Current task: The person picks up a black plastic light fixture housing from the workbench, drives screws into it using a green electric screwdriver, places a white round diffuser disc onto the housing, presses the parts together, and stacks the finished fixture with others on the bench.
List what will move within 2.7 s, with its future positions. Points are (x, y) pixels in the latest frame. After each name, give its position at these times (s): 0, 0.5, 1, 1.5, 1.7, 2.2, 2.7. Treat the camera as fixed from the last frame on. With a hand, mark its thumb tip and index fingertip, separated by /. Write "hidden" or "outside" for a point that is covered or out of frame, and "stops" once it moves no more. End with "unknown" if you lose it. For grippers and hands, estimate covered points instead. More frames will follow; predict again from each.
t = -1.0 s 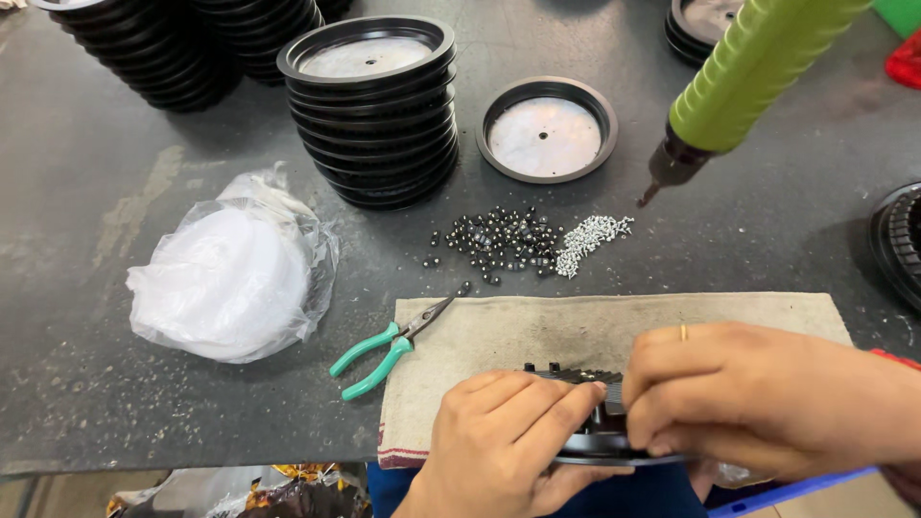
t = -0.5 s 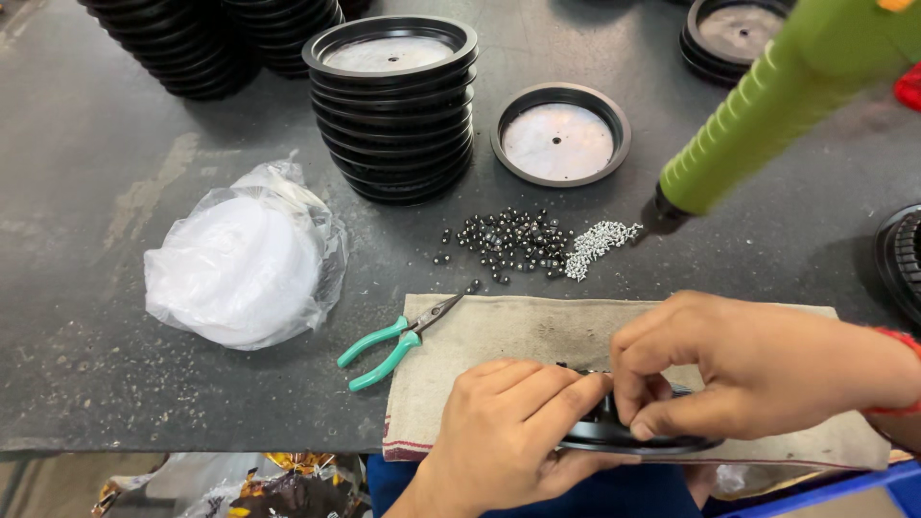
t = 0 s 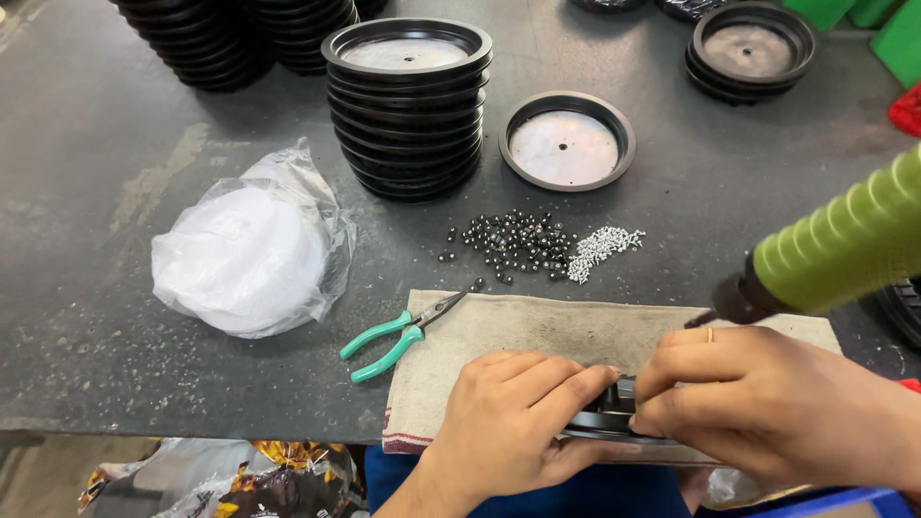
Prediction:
black plastic light fixture housing: (612, 409) (615, 404) (618, 383) (622, 378) (624, 374) (624, 364) (606, 426)
green electric screwdriver: (842, 242) (842, 242) (877, 297) (871, 316) (869, 314) (856, 297) (851, 337)
small silver screw: hidden (633, 412) (639, 390) (641, 382) (645, 378) (643, 368) (613, 447)
left hand: (610, 452)/(604, 372) (611, 440)/(601, 365) (625, 421)/(606, 347) (635, 415)/(607, 343) (639, 413)/(610, 340) (635, 405)/(607, 330) (610, 469)/(585, 392)
right hand: (681, 481)/(647, 431) (735, 376)/(731, 318) (865, 311)/(863, 279) (840, 346)/(854, 298) (824, 341)/(842, 292) (790, 331)/(817, 259) (867, 411)/(823, 318)

